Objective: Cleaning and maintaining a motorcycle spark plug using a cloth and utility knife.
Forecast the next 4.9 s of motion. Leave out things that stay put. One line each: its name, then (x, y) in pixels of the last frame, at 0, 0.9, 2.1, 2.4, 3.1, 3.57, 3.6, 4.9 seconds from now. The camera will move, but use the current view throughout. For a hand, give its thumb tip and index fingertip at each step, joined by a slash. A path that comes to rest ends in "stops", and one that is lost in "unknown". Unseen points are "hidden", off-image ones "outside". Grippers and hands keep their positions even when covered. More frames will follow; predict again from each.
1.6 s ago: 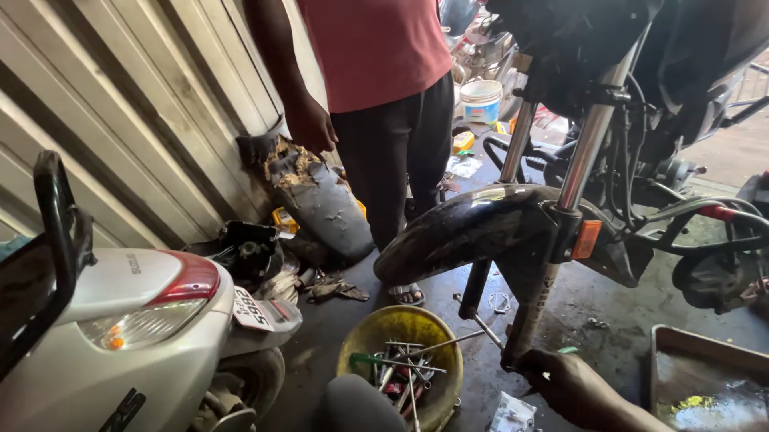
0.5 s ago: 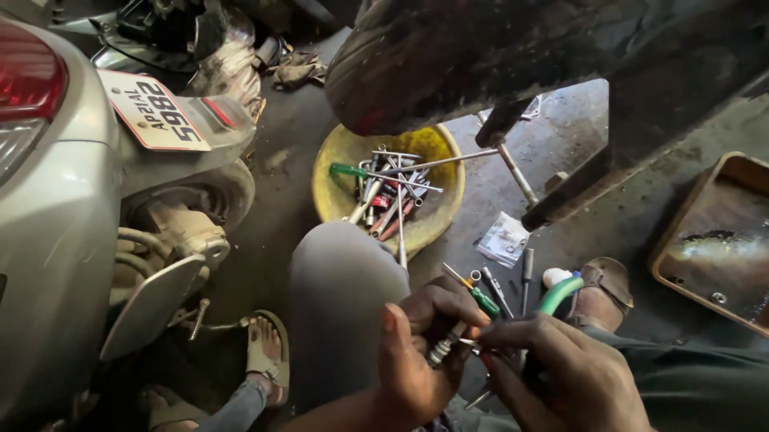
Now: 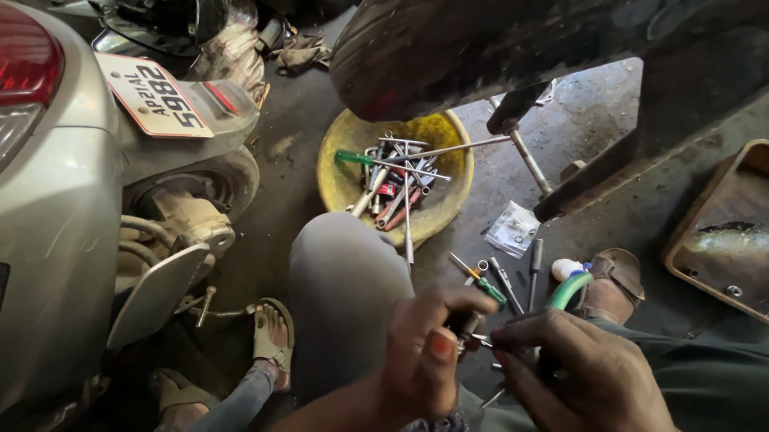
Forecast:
small metal spark plug: (463, 331) (450, 339) hidden hidden (433, 327) (437, 332) (437, 333) (432, 337)
green-handled pliers: (541, 326) (508, 327) (492, 294) (487, 285) (481, 287) (486, 299) (485, 298) (503, 299)
left hand: (434, 339)/(482, 319) (423, 330)/(489, 315) (428, 346)/(460, 324) (440, 354)/(467, 318) (408, 324)/(462, 323) (409, 308)/(464, 331) (410, 308)/(463, 330) (407, 343)/(467, 320)
right hand: (507, 367)/(505, 343) (504, 368)/(503, 343) (484, 370)/(480, 353) (490, 373)/(485, 353) (482, 372)/(476, 353) (478, 370)/(477, 354) stops

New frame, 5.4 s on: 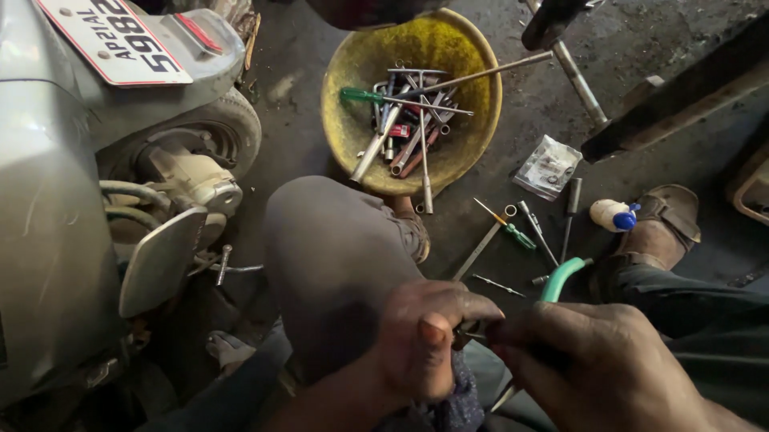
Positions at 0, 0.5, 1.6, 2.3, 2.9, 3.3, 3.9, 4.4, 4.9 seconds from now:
small metal spark plug: (463, 329) (468, 331) (427, 309) (429, 315) (425, 316) (422, 318) (416, 355) (410, 388) (433, 394)
green-handled pliers: (538, 322) (553, 320) (557, 269) (564, 267) (566, 252) stops
small green-handled screwdriver with orange collar: (509, 228) (509, 228) (509, 228) (509, 228) (494, 217) (496, 228) (439, 246) (434, 401) (458, 404)
left hand: (441, 329)/(491, 318) (456, 344)/(504, 311) (423, 330)/(452, 285) (424, 323)/(447, 320) (426, 334)/(435, 339) (424, 330)/(442, 316) (403, 335)/(432, 342) (393, 389)/(424, 380) (418, 385)/(459, 385)
right hand: (507, 365)/(505, 344) (511, 377)/(505, 350) (550, 284)/(558, 287) (554, 289)/(559, 288) (519, 224)/(524, 230) (520, 229)/(526, 235) (474, 244)/(484, 242) (535, 395)/(534, 383) outside/(478, 406)

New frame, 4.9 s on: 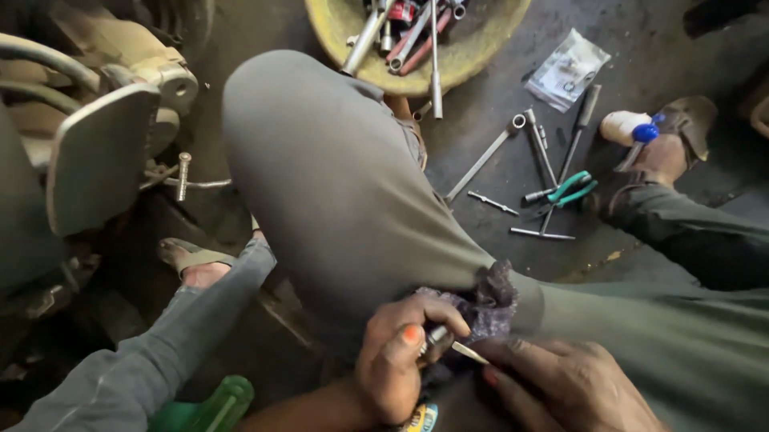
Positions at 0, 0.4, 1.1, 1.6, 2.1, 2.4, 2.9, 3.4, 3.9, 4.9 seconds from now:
small metal spark plug: (433, 341) (457, 328) (462, 324) (456, 323) (462, 323) (465, 327) (461, 323) (462, 326) hidden hidden
small green-handled screwdriver with orange collar: (481, 359) (480, 347) (468, 355) (472, 346) (472, 348) (472, 353) (461, 351) (465, 356) (465, 370) (454, 386)
left hand: (416, 332)/(460, 330) (441, 334)/(478, 317) (444, 313)/(482, 326) (438, 308)/(476, 327) (450, 302)/(477, 332) (455, 309)/(477, 334) (467, 318)/(478, 328) (452, 320)/(475, 331) (467, 342)/(475, 341) (475, 356)/(474, 350)
right hand: (496, 389)/(475, 349) (491, 376)/(488, 343) (491, 388)/(486, 362) (494, 379)/(497, 359) (503, 379)/(493, 359) (492, 378)/(491, 357) (479, 378)/(479, 360) (488, 382)/(487, 357) (493, 391)/(483, 367) (489, 389)/(484, 382)

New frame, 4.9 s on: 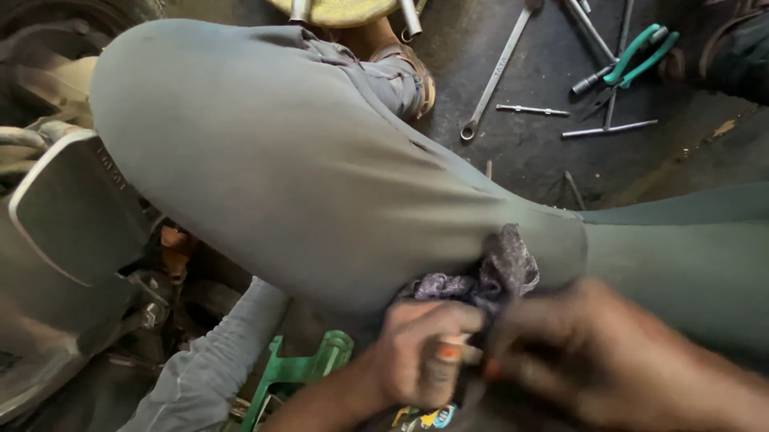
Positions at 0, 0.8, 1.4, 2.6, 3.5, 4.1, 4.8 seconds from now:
small metal spark plug: hidden (443, 334) (438, 325) (460, 342) (466, 317) hidden hidden
small green-handled screwdriver with orange collar: (481, 358) (465, 341) (466, 336) (477, 352) (546, 289) (503, 361) (499, 347)
left hand: (463, 350)/(478, 330) (423, 343)/(467, 325) (412, 339)/(461, 319) (452, 355)/(475, 329) (459, 335)/(479, 298) (469, 354)/(492, 309) (474, 348)/(480, 318)
right hand: (499, 372)/(494, 363) (515, 368)/(491, 335) (513, 365)/(496, 340) (509, 376)/(497, 365) (542, 330)/(542, 291) (506, 369)/(494, 341) (502, 358)/(491, 331)

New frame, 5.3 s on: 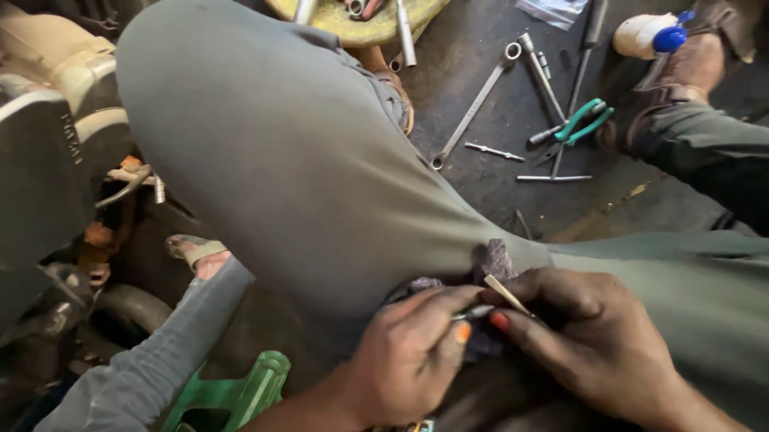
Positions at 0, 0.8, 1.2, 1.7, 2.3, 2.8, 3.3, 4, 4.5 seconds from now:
small metal spark plug: (472, 313) (400, 318) (390, 308) (374, 324) (350, 331) (407, 328) (402, 342) (408, 331) (437, 315)
green-handled pliers: (574, 128) (574, 128) (574, 128) (555, 135) (586, 96) (580, 284) (600, 340) (525, 287) (532, 281)
small green-handled screwdriver with orange collar: (514, 301) (482, 160) stops
left hand: (456, 327)/(469, 290) (391, 336)/(414, 303) (387, 323)/(401, 295) (358, 332)/(395, 309) (308, 350)/(382, 306) (377, 323)/(432, 302) (369, 337)/(432, 320) (387, 315)/(437, 303) (418, 316)/(459, 310)
right hand: (501, 328)/(496, 313) (529, 158)/(534, 159) (490, 172)/(492, 168) (528, 174)/(527, 165) (546, 144)/(530, 94) (596, 350)/(554, 311) (641, 346)/(603, 304) (504, 357)/(470, 315) (491, 331)/(481, 314)

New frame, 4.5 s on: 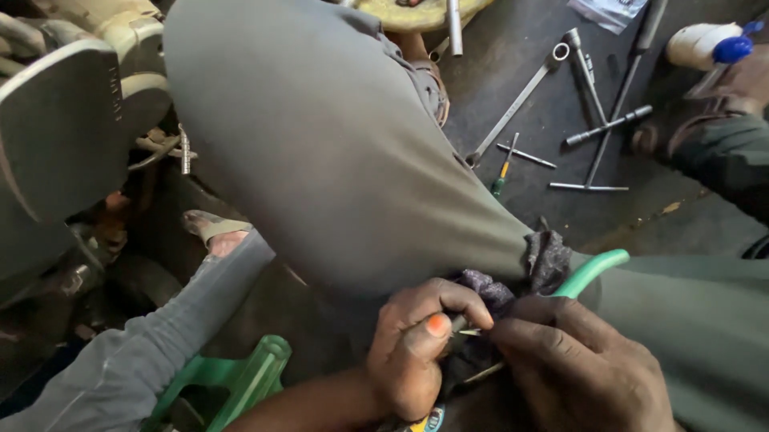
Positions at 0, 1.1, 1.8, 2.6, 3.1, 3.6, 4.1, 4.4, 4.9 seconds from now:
small metal spark plug: (457, 325) hidden (455, 344) (450, 332) (451, 335) (460, 332) hidden hidden hidden
green-handled pliers: (555, 302) (589, 283) (601, 273) (606, 265) (606, 263) (600, 258) (606, 248) (598, 265) (611, 271)
left hand: (439, 323)/(477, 322) (466, 365)/(483, 326) (438, 351)/(475, 327) (427, 332)/(471, 315) (429, 341)/(455, 332) (438, 339)/(469, 308) (445, 312)/(470, 321) (447, 317)/(471, 326) (448, 330)/(473, 330)
right hand: (508, 348)/(501, 330) (504, 367)/(493, 341) (502, 360)/(495, 339) (504, 357)/(499, 333) (502, 353)/(501, 332) (503, 354)/(502, 334) (501, 352)/(499, 333) (502, 361)/(501, 338) (500, 369)/(499, 347)

